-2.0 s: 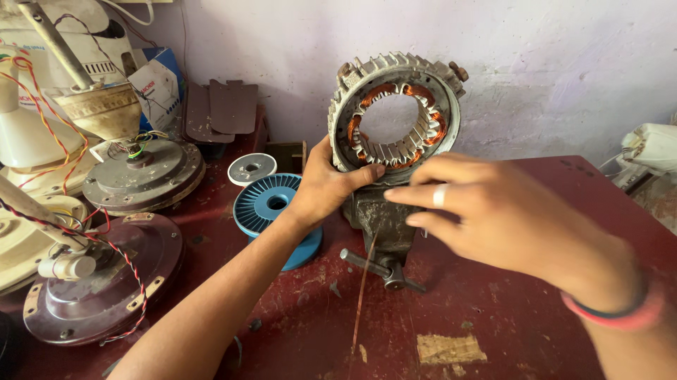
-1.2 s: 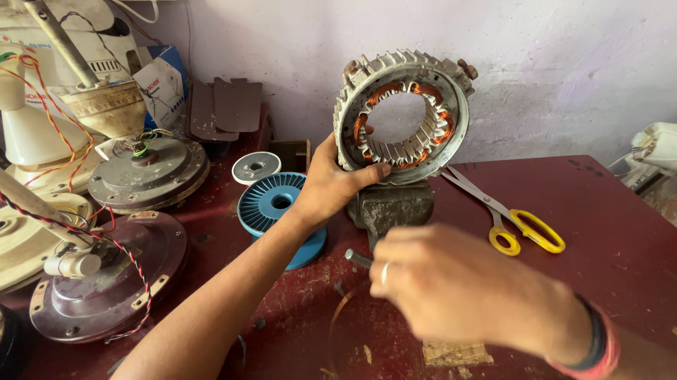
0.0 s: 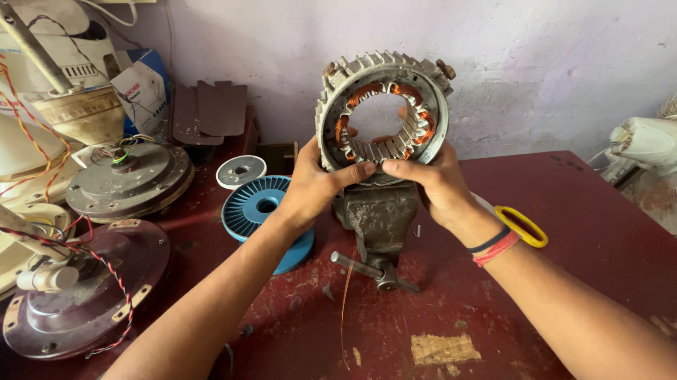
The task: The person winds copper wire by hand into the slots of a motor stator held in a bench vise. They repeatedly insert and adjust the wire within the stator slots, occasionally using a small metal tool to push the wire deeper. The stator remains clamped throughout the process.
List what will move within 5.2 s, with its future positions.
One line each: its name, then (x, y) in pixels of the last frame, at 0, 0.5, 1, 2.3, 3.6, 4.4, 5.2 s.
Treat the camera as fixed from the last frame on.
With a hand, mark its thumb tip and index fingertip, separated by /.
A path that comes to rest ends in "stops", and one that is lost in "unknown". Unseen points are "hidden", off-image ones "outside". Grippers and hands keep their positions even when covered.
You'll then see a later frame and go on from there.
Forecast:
thin copper wire strand: (347, 283) (337, 280) (339, 272) hidden hidden (409, 222) (407, 221)
left hand: (371, 169)/(356, 136) (370, 170)/(356, 135) (368, 169)/(354, 132) (368, 169)/(353, 135) (379, 180)/(340, 113) (370, 160)/(350, 121) (369, 162)/(352, 127)
right hand: (391, 166)/(402, 118) (386, 167)/(394, 120) (385, 169)/(393, 131) outside/(351, 379) (336, 306)/(345, 296) (413, 148)/(413, 139) (410, 148)/(409, 139)

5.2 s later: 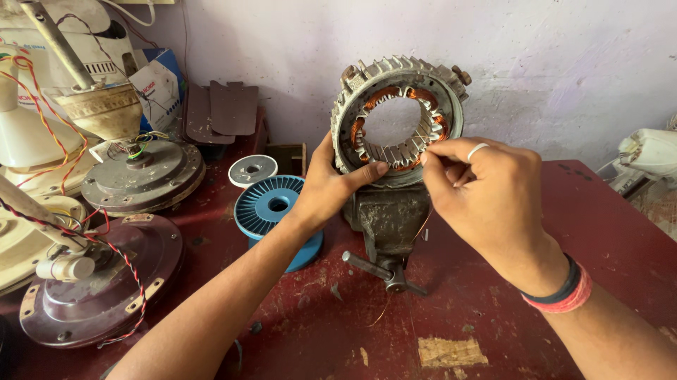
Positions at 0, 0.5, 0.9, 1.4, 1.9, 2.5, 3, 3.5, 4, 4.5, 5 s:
thin copper wire strand: (423, 226) (419, 223) (424, 225) (408, 223) (419, 219) (406, 216) (402, 219) hidden hidden hidden hidden
left hand: (385, 166)/(368, 130) (385, 167)/(370, 130) (387, 171)/(368, 136) (386, 170)/(369, 136) (386, 172)/(370, 139) (388, 174)/(367, 126) (388, 175)/(366, 116) stops
right hand: (428, 153)/(428, 145) (416, 156)/(423, 133) (419, 145)/(428, 148) (398, 156)/(399, 142) (405, 144)/(409, 140) (398, 140)/(397, 136) (392, 141)/(391, 137) (400, 149)/(391, 136) (401, 146)/(390, 132) (402, 148)/(389, 132) (406, 149)/(387, 121)

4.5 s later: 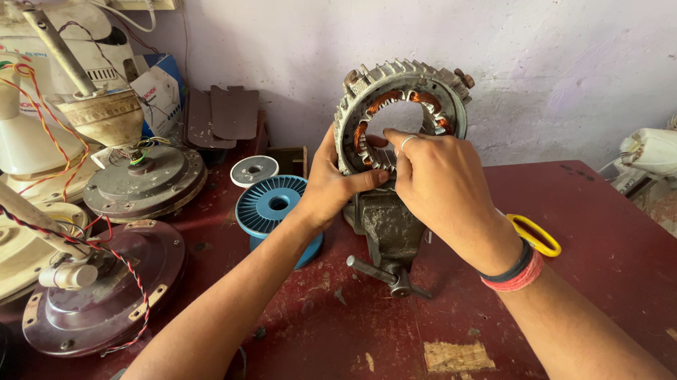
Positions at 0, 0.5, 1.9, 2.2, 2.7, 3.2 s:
left hand: (384, 178)/(369, 124) (385, 179)/(366, 121) (383, 179)/(366, 124) (383, 176)/(371, 133) (385, 177)/(377, 144) (387, 180)/(374, 135)
right hand: (402, 150)/(388, 135) (406, 152)/(387, 123) (403, 155)/(385, 135) (413, 165)/(410, 139) (411, 199)/(410, 187) (411, 197)/(400, 175)

